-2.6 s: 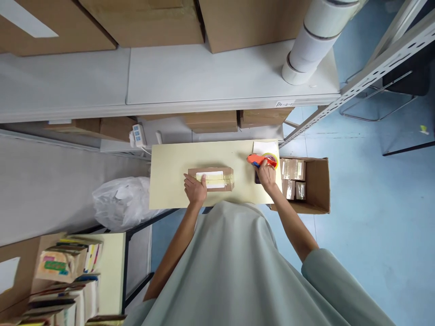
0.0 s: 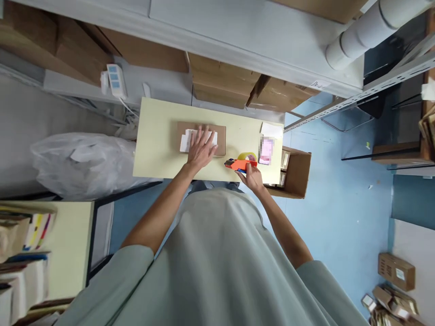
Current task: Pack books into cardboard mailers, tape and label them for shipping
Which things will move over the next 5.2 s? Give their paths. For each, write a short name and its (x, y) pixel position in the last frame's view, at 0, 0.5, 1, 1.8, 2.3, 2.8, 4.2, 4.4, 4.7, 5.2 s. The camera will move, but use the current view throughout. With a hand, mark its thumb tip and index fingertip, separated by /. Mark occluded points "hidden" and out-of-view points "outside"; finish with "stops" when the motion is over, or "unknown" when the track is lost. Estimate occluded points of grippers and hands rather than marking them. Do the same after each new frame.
small cardboard mailer box: (201, 139) (202, 140) (201, 140) (197, 145) (193, 150) (193, 149) (186, 156) (187, 155) stops
orange and blue tape dispenser: (242, 164) (239, 161) (237, 158) (230, 163) (212, 172) (218, 166) hidden hidden (223, 146) (214, 168)
left hand: (216, 146)/(213, 131) (222, 147)/(219, 134) (223, 141)/(219, 125) (219, 142)/(220, 135) (212, 154)/(215, 150) (211, 154)/(214, 150) (203, 149)/(206, 147) (204, 149)/(206, 147) (205, 148)/(205, 143) (207, 156)/(208, 148)
right hand: (235, 170)/(242, 165) (236, 169)/(242, 162) (232, 165)/(239, 159) (224, 172)/(230, 164) (216, 178)/(213, 174) (223, 169)/(221, 166) unknown

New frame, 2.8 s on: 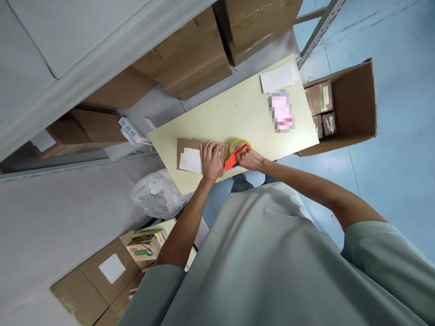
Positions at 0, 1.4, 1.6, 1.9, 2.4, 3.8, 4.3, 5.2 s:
small cardboard mailer box: (201, 157) (200, 165) (199, 165) (200, 165) (198, 163) (197, 160) (192, 167) (192, 167)
orange and blue tape dispenser: (237, 155) hidden hidden (231, 132) (234, 159) (227, 137) (229, 112) outside
left hand: (219, 152)/(222, 144) (210, 151)/(213, 146) (210, 150)/(214, 145) (210, 149)/(210, 142) (216, 156)/(215, 146) (223, 161)/(224, 150) (230, 141)/(220, 124) (164, 98)/(133, 59)

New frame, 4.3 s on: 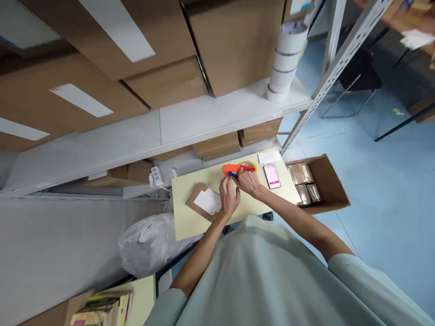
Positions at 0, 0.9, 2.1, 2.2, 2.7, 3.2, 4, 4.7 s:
small cardboard mailer box: (206, 203) (206, 203) (234, 192) (235, 193) (237, 194) (236, 193) (234, 197) (232, 184)
orange and blue tape dispenser: (239, 170) (212, 116) stops
left hand: (236, 187)/(232, 176) (207, 159)/(201, 144) (209, 194)/(217, 193) (209, 194)/(218, 195) (218, 196)/(219, 197) (220, 194)/(220, 199) (227, 199)/(225, 202) (220, 203)/(221, 195)
right hand: (233, 176)/(240, 172) (212, 126)/(211, 114) (265, 186)/(258, 187) (265, 184)/(258, 185) (258, 183)/(255, 186) unknown

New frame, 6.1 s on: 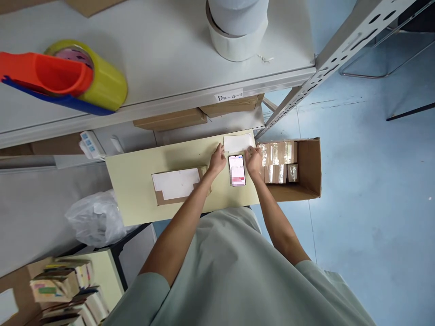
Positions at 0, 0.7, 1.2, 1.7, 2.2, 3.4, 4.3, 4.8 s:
white shipping label: (238, 142) (238, 142) (240, 142) (260, 140) (272, 157) (200, 209) (12, 303) outside
left hand: (225, 155)/(222, 141) (228, 146)/(226, 144) (242, 140)/(244, 139) (244, 150)/(251, 138) (249, 153)/(251, 141) (169, 212)/(184, 197) outside/(22, 322) outside

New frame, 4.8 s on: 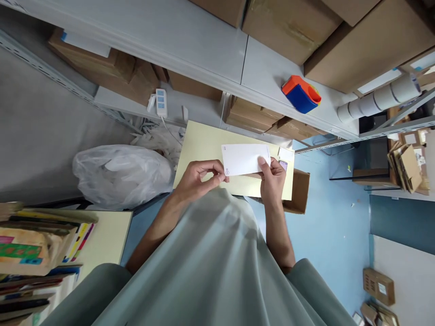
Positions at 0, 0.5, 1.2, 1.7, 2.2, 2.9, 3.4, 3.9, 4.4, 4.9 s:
white shipping label: (245, 159) (218, 172) (221, 160) (236, 153) (254, 158) (262, 161) (277, 168) (274, 168) (266, 175) (259, 171)
white label backing paper: hidden hidden (202, 166) (194, 161) (146, 142) hidden hidden hidden hidden hidden
left hand: (228, 177)/(222, 181) (214, 175)/(214, 179) (188, 173)/(186, 177) (169, 165)/(168, 169) (133, 142)/(137, 140) (210, 145)/(209, 138) (276, 169)/(265, 165) (268, 168)/(260, 167) (263, 174)/(253, 176) (253, 170)/(245, 172)
right hand: (259, 157)/(255, 159) (213, 174)/(216, 175) (235, 158)/(236, 166) (260, 154)/(255, 160) (264, 158)/(258, 164) (271, 160)/(266, 166) (270, 173)/(266, 175) (286, 175)/(280, 177) (277, 178)/(273, 182) (272, 174)/(268, 178)

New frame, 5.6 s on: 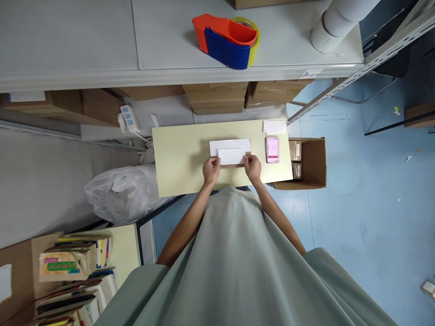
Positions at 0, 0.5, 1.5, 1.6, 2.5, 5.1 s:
small cardboard mailer box: (230, 153) (230, 153) (230, 153) (230, 153) (230, 153) (243, 187)
white shipping label: (231, 157) (231, 156) (231, 156) (232, 156) (231, 156) (245, 189)
left hand: (219, 158)/(220, 160) (219, 158)/(220, 160) (219, 158)/(220, 160) (219, 158)/(220, 160) (219, 158)/(220, 161) (233, 197)/(231, 197)
right hand: (245, 155)/(246, 160) (245, 155)/(245, 159) (241, 154)/(242, 156) (239, 159)/(241, 161) (223, 152)/(224, 154) (263, 190)/(261, 187)

